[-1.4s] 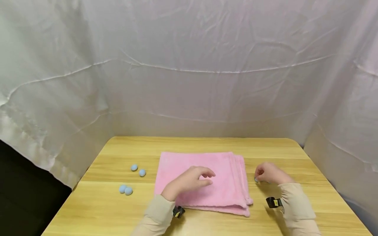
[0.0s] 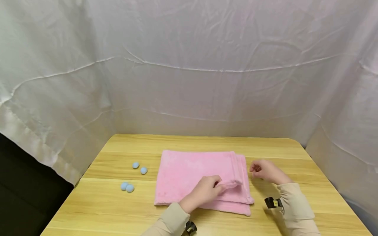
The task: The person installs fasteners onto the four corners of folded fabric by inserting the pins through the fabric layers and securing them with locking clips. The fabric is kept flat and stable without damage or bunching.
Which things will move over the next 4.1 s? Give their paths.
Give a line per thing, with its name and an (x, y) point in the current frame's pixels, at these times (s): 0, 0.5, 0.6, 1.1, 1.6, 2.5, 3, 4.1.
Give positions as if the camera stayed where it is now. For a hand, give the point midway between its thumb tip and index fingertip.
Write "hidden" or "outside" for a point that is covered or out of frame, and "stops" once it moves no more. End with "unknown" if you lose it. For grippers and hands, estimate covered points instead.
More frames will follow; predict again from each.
small blue fastener pin: (252, 172) (242, 165) (237, 165) (222, 171) (220, 170) (219, 172) hidden hidden
left hand: (224, 187) (216, 172) (215, 169) (215, 166) (216, 166) (219, 169) (221, 171) (152, 169)
right hand: (253, 175) (242, 165) (238, 165) (222, 170) (221, 163) (220, 170) (224, 170) (228, 166)

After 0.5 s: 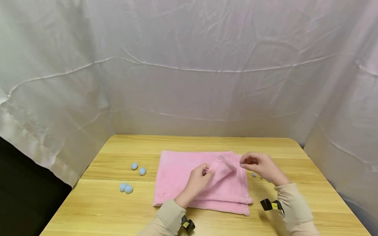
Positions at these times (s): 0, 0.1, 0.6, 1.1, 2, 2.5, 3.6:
small blue fastener pin: (241, 165) (236, 165) (220, 171) (219, 170) (218, 172) hidden hidden
left hand: (215, 172) (214, 169) (214, 166) (215, 166) (217, 169) (220, 171) (151, 170)
right hand: (241, 165) (237, 165) (221, 170) (219, 163) (219, 170) (222, 170) (227, 166)

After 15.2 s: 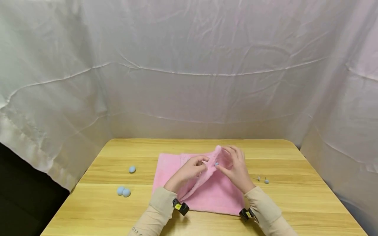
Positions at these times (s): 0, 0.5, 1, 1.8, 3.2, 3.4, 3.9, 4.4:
round blue locking clip: (126, 193) (126, 193) (126, 193) (126, 193) (136, 182) (144, 175) (173, 158) hidden
left hand: (210, 165) (210, 165) (205, 173) (136, 183) (140, 182) (148, 176) (176, 159) (201, 151)
right hand: (220, 157) (218, 154) (216, 162) (216, 162) (217, 163) (217, 163) (217, 163) (215, 165)

